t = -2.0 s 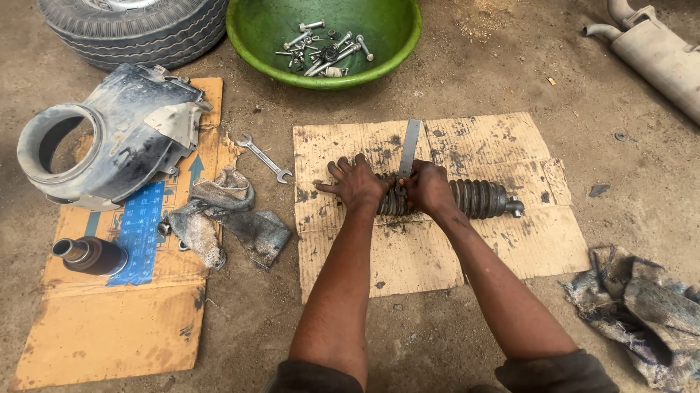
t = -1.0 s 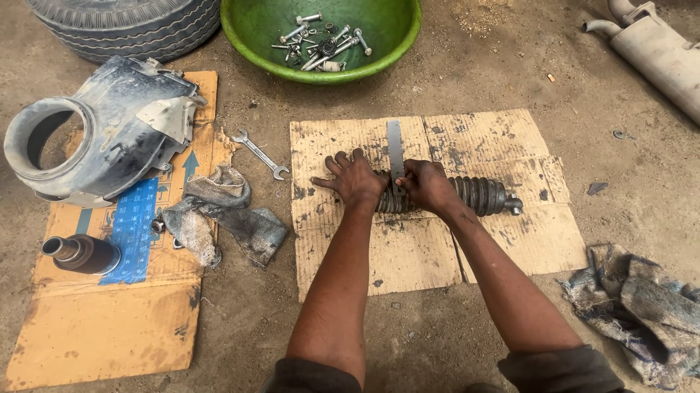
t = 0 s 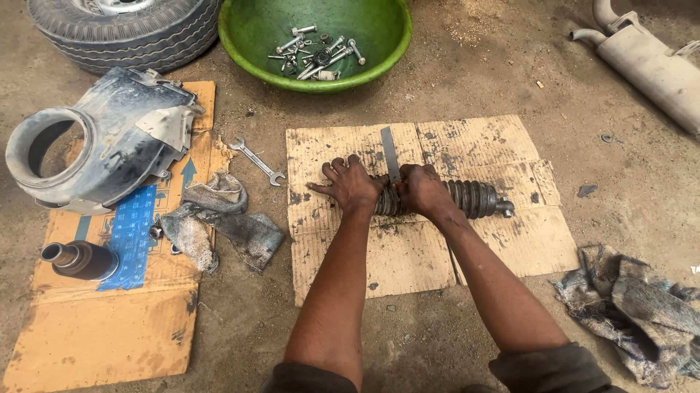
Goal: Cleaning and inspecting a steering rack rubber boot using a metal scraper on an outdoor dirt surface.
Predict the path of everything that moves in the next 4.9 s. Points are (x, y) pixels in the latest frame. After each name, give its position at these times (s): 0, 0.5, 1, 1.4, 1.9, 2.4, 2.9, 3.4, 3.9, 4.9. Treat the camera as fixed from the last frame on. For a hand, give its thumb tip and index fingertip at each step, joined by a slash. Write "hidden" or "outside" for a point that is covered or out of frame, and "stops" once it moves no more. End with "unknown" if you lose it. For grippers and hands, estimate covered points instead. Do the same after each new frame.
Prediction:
flat metal scraper blade: (390, 157) (376, 160) (390, 152) (386, 156) (394, 154) (383, 164) (381, 154) (377, 170) (378, 154) (402, 163)
left hand: (384, 187)/(353, 164) (377, 188)/(354, 165) (380, 187)/(351, 174) (381, 186)/(352, 171) (383, 187)/(354, 180) (380, 190)/(354, 170) (383, 188)/(355, 174) (374, 194)/(355, 172) (379, 192)/(359, 179) (392, 231)/(377, 170)
right hand: (402, 185)/(402, 187) (389, 182)/(394, 187) (395, 181)/(402, 186) (393, 185)/(398, 187) (397, 185)/(398, 189) (390, 191)/(394, 199) (394, 189)/(400, 184) (391, 194)/(390, 194) (387, 182)/(395, 188) (400, 187)/(405, 193)

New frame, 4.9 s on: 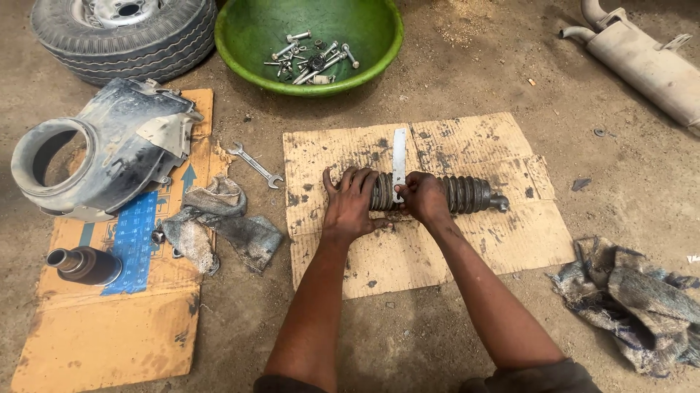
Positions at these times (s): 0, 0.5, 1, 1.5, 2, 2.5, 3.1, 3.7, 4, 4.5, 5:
flat metal scraper blade: (399, 163) (400, 154) (384, 155) (388, 159) (386, 155) (394, 149) (394, 163) (389, 150) (392, 153) (405, 161) (390, 176)
left hand: (391, 229)/(374, 170) (383, 216)/(372, 178) (388, 228)/(371, 170) (381, 223)/(373, 176) (388, 227)/(376, 174) (390, 226)/(376, 174) (380, 220)/(374, 179) (382, 216)/(374, 183) (375, 210)/(375, 183) (388, 215)/(377, 171) (381, 215)/(374, 171)
right hand: (397, 186)/(403, 192) (405, 183)/(407, 182) (398, 183)/(396, 179) (402, 193)/(402, 184) (399, 184)/(396, 181) (403, 180)/(400, 171) (401, 194)/(399, 192) (398, 181)/(398, 180) (398, 185)/(399, 185) (404, 193)/(406, 193) (396, 210)/(402, 196)

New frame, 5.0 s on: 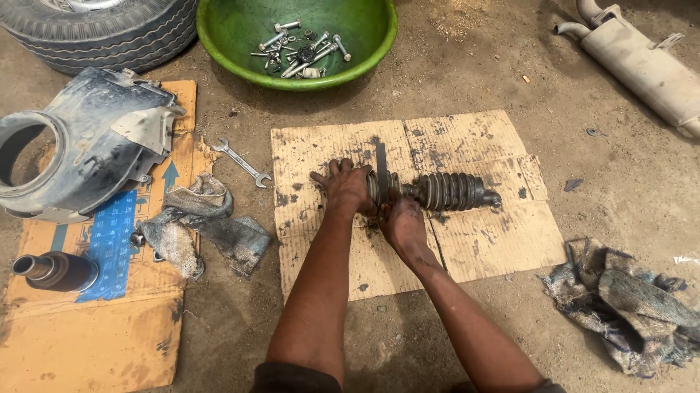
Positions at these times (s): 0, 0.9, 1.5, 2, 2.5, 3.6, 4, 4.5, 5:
flat metal scraper blade: (382, 175) (386, 159) (383, 190) (380, 199) (383, 197) (376, 202) (387, 153) (395, 162) (388, 176)
right hand: (387, 209)/(393, 194) (392, 193)/(393, 190) (381, 223)/(385, 209) (382, 227)/(383, 213) (382, 223)/(387, 203) (375, 225)/(378, 213) (391, 185)/(391, 188) (400, 195)/(400, 197) (391, 208)/(396, 200)

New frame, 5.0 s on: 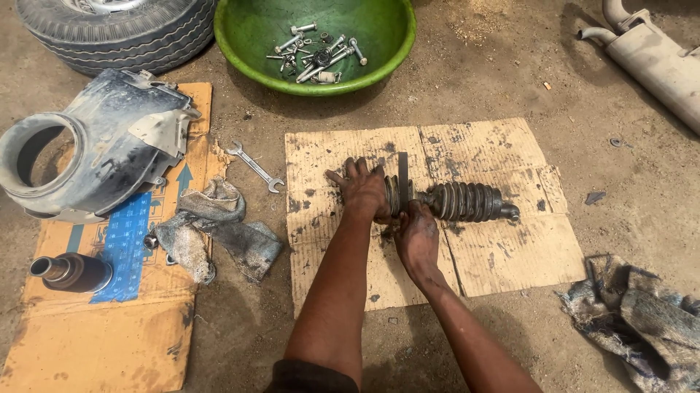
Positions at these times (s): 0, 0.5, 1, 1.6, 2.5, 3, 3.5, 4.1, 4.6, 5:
flat metal scraper blade: (404, 182) (405, 191) (412, 183) (400, 199) (403, 195) (407, 195) (404, 191) (406, 175) (391, 187) (393, 192)
left hand: (388, 221)/(378, 165) (385, 219)/(376, 167) (390, 217)/(376, 166) (384, 222)/(375, 165) (386, 219)/(376, 163) (386, 220)/(373, 164) (378, 227)/(386, 176) (377, 221)/(379, 171) (376, 225)/(378, 175) (367, 212)/(383, 168)
right hand: (407, 215)/(412, 207) (404, 224)/(410, 214) (397, 223)/(408, 209) (402, 233)/(405, 224) (404, 226)/(404, 224) (403, 225)/(402, 227) (397, 221)/(402, 219) (401, 206)/(399, 208) (396, 215)/(392, 218) (398, 235)/(410, 213)

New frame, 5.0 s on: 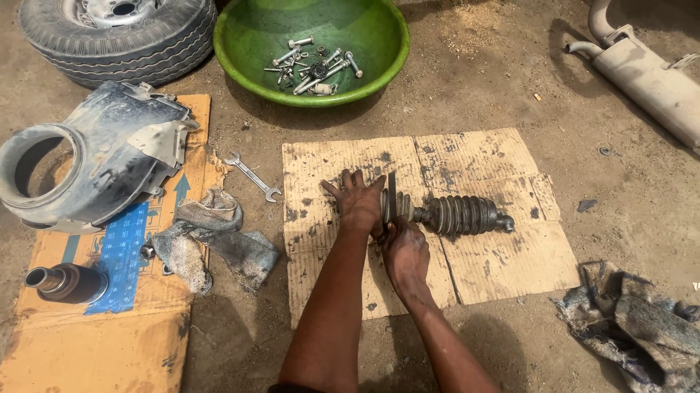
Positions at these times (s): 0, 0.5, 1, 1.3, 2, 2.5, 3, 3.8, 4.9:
flat metal scraper blade: (392, 200) (395, 195) (393, 202) (391, 209) (390, 201) (392, 204) (389, 204) (385, 214) (383, 222)
left hand: (366, 219)/(382, 176) (368, 223)/(381, 175) (373, 231)/(380, 176) (377, 207)/(378, 171) (372, 222)/(380, 173) (372, 224)/(381, 174) (370, 219)/(382, 176) (365, 227)/(371, 165) outside/(335, 391)
right hand: (397, 242)/(408, 220) (396, 221)/(396, 227) (388, 225)/(391, 233) (383, 233)/(395, 220) (383, 230)/(388, 228) (384, 234)/(389, 228) (378, 233)/(380, 232) (379, 242)/(386, 237) (377, 238)/(382, 247)

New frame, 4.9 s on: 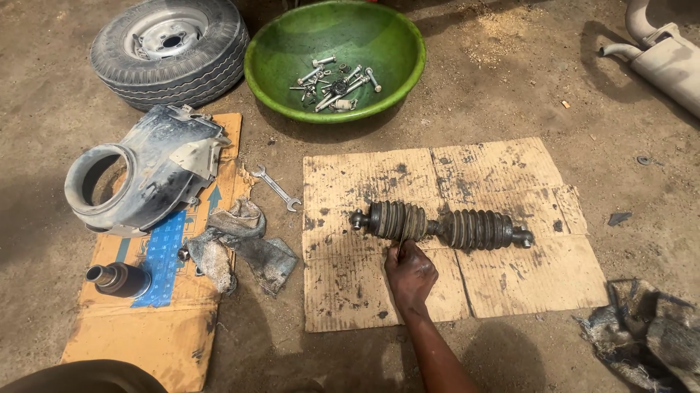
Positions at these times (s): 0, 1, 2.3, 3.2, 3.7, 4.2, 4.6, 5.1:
flat metal scraper blade: (404, 233) (401, 218) (401, 219) (410, 218) (401, 213) (404, 211) (408, 215) (400, 219)
shaft with ribbed rubber boots: (435, 227) (435, 227) (435, 227) (424, 219) stops
left hand: outside outside outside (362, 230)/(381, 188) (385, 236)/(389, 183) (392, 238)/(396, 188) (389, 239)/(395, 191) (389, 239)/(390, 196)
right hand: (398, 249)/(401, 258) (393, 234)/(396, 242) (393, 236)/(396, 247) (393, 236)/(399, 240) (394, 238)/(399, 249) (403, 235)/(405, 241) (400, 235)/(399, 249) (395, 239)/(400, 244)

